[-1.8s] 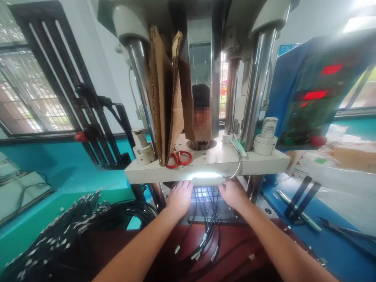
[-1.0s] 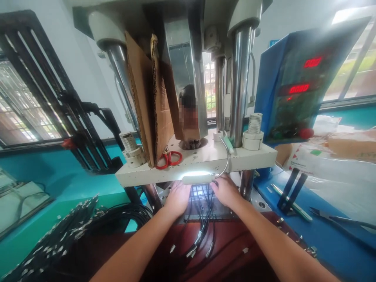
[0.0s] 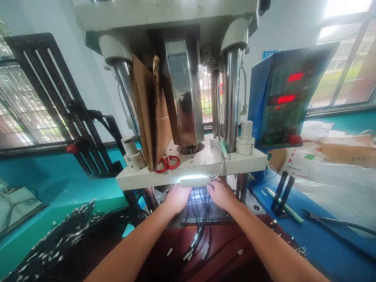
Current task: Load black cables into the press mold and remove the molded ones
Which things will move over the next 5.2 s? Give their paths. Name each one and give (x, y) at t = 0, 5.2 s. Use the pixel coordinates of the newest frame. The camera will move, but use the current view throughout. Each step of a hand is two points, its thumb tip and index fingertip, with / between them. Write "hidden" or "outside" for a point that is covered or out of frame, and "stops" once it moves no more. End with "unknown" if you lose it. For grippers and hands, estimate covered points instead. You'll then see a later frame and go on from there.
small set of black cables: (201, 223) (194, 233)

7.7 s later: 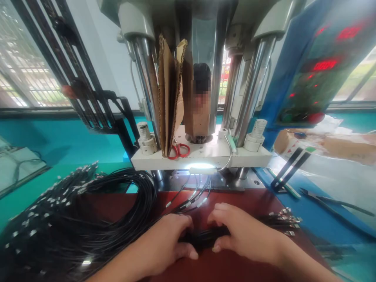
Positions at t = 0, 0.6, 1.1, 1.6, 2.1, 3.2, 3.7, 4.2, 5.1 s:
bundle of black cables with metal connectors: (203, 237) (203, 234) (202, 238) (202, 239) (201, 239) (206, 230) (231, 241) (208, 221) (207, 209)
left hand: (195, 257)/(189, 244) (193, 261)/(189, 242) (189, 244)/(189, 241) (188, 248)/(192, 242) (190, 256)/(189, 246) (189, 267)/(188, 247) outside/(263, 280) (219, 257)/(223, 241) (219, 248)/(218, 229)
right hand: (218, 253)/(213, 233) (217, 222)/(216, 227) (212, 237)/(215, 242) (215, 234)/(217, 237) (214, 231)/(206, 237) (245, 218)/(235, 217) (245, 249)/(245, 246) unknown

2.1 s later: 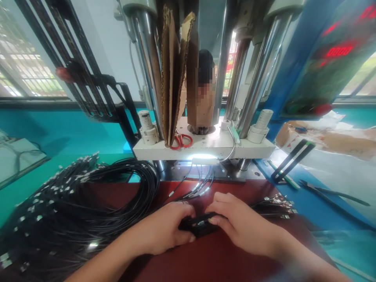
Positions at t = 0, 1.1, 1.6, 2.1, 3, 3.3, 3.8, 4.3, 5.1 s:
bundle of black cables with metal connectors: (201, 226) (208, 228) (249, 254) (219, 232) (233, 210) (242, 216) (242, 216) (245, 216) (244, 211)
left hand: (193, 240)/(192, 231) (193, 249)/(191, 231) (274, 281)/(264, 260) (223, 239)/(226, 226) (222, 232)/(221, 215) (224, 231)/(221, 210) (223, 230)/(221, 218) (222, 230)/(217, 215) (218, 221)/(213, 214)
right hand: (216, 218)/(208, 222) (246, 206)/(237, 205) (246, 233)/(246, 231) unknown

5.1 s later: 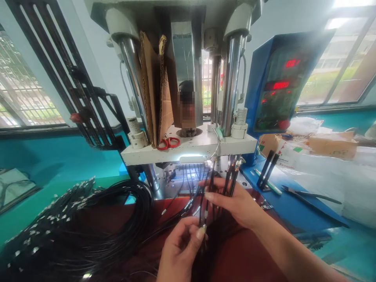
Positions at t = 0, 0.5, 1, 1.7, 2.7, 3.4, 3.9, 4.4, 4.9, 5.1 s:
bundle of black cables with metal connectors: (211, 213) (216, 215) (209, 232) (209, 231) (216, 235) (213, 229) (209, 231) (199, 227) (206, 218) (207, 217)
long metal fixture bar: hidden hidden (220, 192) (220, 192) hidden hidden (228, 194) (222, 191) (214, 186) (214, 185)
left hand: (203, 229)/(201, 224) (216, 231)/(213, 239) (212, 251)/(219, 254) (214, 237)/(211, 235) unknown
right hand: (207, 196)/(202, 183) (210, 194)/(211, 193) (195, 216)/(196, 214) (194, 214)/(189, 208) (201, 195)/(201, 192) (216, 185)/(213, 189) (241, 201)/(237, 202) unknown

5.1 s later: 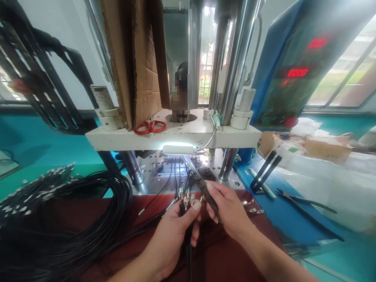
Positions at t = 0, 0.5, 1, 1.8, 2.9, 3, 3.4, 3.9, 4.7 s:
bundle of black cables with metal connectors: (189, 226) (188, 232) (187, 230) (188, 235) stops
long metal fixture bar: (203, 187) (193, 188) (191, 189) (199, 188) (192, 190) (192, 190) (190, 191) (200, 188) (192, 193)
left hand: (201, 201)/(201, 210) (204, 212)/(202, 221) (205, 217)/(200, 225) (197, 211)/(200, 210) (200, 210)/(198, 220) (200, 210)/(198, 219) (200, 209)/(197, 220) (194, 207)/(198, 206) (199, 210)/(195, 215)
right hand: (208, 183)/(199, 187) (203, 191)/(195, 187) (202, 194)/(195, 188) (206, 188)/(198, 191) (201, 194)/(195, 189) (201, 194)/(195, 189) (200, 197)/(194, 191) (207, 189)/(199, 190) (202, 195)/(194, 194)

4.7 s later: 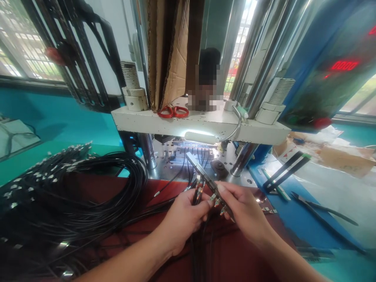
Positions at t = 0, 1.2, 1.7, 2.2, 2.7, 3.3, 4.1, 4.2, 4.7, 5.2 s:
long metal fixture bar: (209, 183) (217, 182) (209, 186) (207, 187) (216, 183) (209, 187) stops
left hand: (216, 199)/(210, 204) (202, 182)/(206, 192) (212, 192)/(208, 203) (213, 194)/(207, 204) (202, 183)/(201, 185) (206, 191)/(202, 200) (193, 178)/(194, 174) (191, 177)/(192, 174) (197, 179)/(194, 189) (198, 181)/(198, 193)

